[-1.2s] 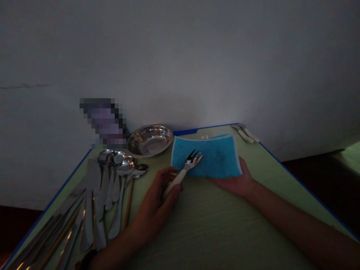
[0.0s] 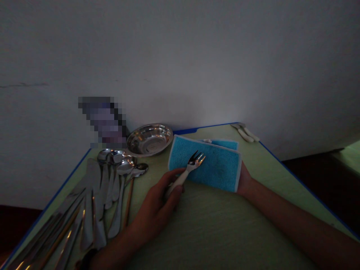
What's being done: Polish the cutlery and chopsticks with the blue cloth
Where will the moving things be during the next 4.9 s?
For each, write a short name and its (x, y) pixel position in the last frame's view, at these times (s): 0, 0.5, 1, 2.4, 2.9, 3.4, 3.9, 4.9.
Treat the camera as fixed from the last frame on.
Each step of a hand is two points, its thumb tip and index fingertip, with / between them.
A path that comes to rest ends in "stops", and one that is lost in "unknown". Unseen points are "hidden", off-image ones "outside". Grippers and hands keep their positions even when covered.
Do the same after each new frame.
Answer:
blue cloth with white trim: (206, 164) (209, 171) (212, 178) (202, 158) (203, 163) (202, 174) (202, 190) (207, 179)
white-handled fork: (185, 174) (185, 174) (188, 178) (189, 190) (186, 191) (180, 184) (177, 196) (173, 190)
left hand: (181, 188)/(184, 172) (179, 186)/(184, 173) (184, 191)/(188, 174) (189, 206)/(179, 225) (179, 202)/(169, 226) (165, 181)/(173, 192) (179, 192)/(170, 214) (166, 183)/(164, 206)

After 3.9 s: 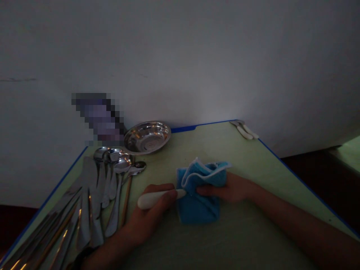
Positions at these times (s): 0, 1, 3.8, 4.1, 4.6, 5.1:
blue cloth with white trim: (200, 187) (206, 177) (210, 176) (206, 183) (205, 181) (205, 178)
white-handled fork: (175, 194) (171, 188) (164, 176) (163, 174) stops
left hand: (177, 190)/(168, 212) (164, 180)/(162, 204) (158, 177)/(165, 192) (160, 172)/(165, 189) (155, 173)/(162, 191) (156, 173)/(163, 191)
right hand: (200, 192)/(190, 190) (214, 176)/(199, 173) (209, 156)/(200, 157) (218, 154)/(216, 155) (218, 164)/(215, 162) (212, 164)/(213, 158)

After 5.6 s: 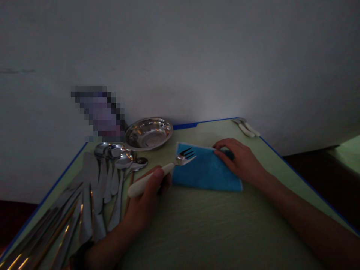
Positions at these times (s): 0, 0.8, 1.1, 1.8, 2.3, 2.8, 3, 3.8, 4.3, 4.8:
blue cloth with white trim: (207, 168) (211, 189) (204, 166) (205, 164) (207, 162) (210, 153) (211, 159) (214, 189) (212, 187) (210, 183)
white-handled fork: (165, 170) (167, 170) (166, 171) (166, 170) (167, 171) (169, 171) (173, 175) (187, 183) (187, 183) hidden
left hand: (159, 170)/(166, 188) (161, 171)/(168, 188) (161, 170)/(169, 188) (162, 170)/(168, 188) (161, 170)/(169, 188) (167, 170)/(172, 187) (173, 174)/(175, 192) (174, 179)/(181, 196) (178, 182)/(174, 201) unknown
right hand: (216, 154)/(215, 151) (218, 176)/(216, 172) (214, 157)/(212, 145) (219, 164)/(223, 164) (220, 155)/(218, 147) (217, 156)/(214, 157) (213, 161)/(210, 160) (202, 180)/(201, 175) (203, 174)/(203, 175) (206, 162)/(208, 173)

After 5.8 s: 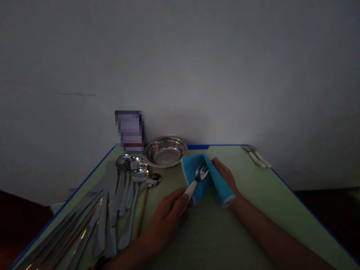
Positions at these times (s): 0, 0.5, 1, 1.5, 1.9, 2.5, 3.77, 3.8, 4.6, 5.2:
blue cloth with white trim: (208, 178) (211, 169) (208, 178) (197, 178) (202, 180) (198, 182) (205, 205) (206, 205) (208, 215) (212, 211)
white-handled fork: (191, 189) (189, 186) (192, 191) (191, 197) (193, 194) (198, 204) (187, 196) (187, 196) hidden hidden
left hand: (189, 193)/(191, 207) (188, 193)/(191, 206) (196, 197)/(196, 207) (197, 201)/(200, 206) (197, 201)/(202, 199) (203, 212)/(202, 224) (183, 194)/(181, 193) (184, 195)/(184, 194) (190, 193)/(184, 207) (188, 194)/(189, 190)
right hand: (213, 157)/(207, 166) (215, 155)/(205, 154) (206, 162)/(196, 164) (203, 167)/(197, 170) (202, 174)/(199, 165) (204, 168)/(202, 175) (195, 190)/(194, 192) (196, 192)/(194, 192) (192, 209)/(188, 203) (203, 205)/(195, 199)

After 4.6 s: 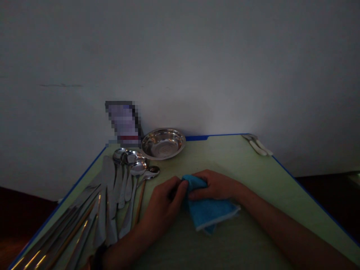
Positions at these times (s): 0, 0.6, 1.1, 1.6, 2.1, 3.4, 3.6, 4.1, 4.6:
blue cloth with white trim: (207, 205) (211, 201) (206, 199) (202, 195) (203, 201) (219, 208) (214, 205) (208, 208) (213, 203)
white-handled fork: hidden hidden (186, 181) hidden hidden (197, 190) (196, 186) (190, 185) (194, 183)
left hand: (187, 185)/(183, 199) (186, 186)/(187, 182) (184, 183)/(189, 177) (186, 182)/(180, 176) (183, 178)/(181, 173) (187, 184)/(184, 199) (186, 180)/(185, 194) (188, 182)/(187, 194) (184, 178)/(184, 193)
right hand: (190, 200)/(186, 194) (202, 196)/(194, 190) (193, 183)/(193, 189) (191, 175)/(196, 185) (192, 186)/(200, 191) (202, 201)/(210, 202) (201, 195)/(207, 197) (190, 192)/(201, 196) (199, 193)/(205, 195)

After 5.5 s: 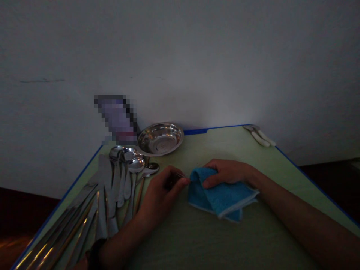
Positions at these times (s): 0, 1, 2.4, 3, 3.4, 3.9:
blue cloth with white trim: (218, 196) (213, 201) (215, 198) (217, 187) (214, 193) (212, 201)
white-handled fork: hidden (193, 179) (194, 177) (199, 174) (194, 175) (191, 183)
left hand: (186, 178)/(183, 182) (186, 173)/(185, 186) (188, 183)/(187, 172) (182, 182)/(184, 172) (183, 174)/(184, 163) (188, 179)/(187, 178)
right hand: (204, 188)/(206, 187) (194, 187)/(206, 190) (195, 186)/(206, 189) (204, 167)/(200, 170) (197, 182)/(196, 181) (193, 188)/(201, 190)

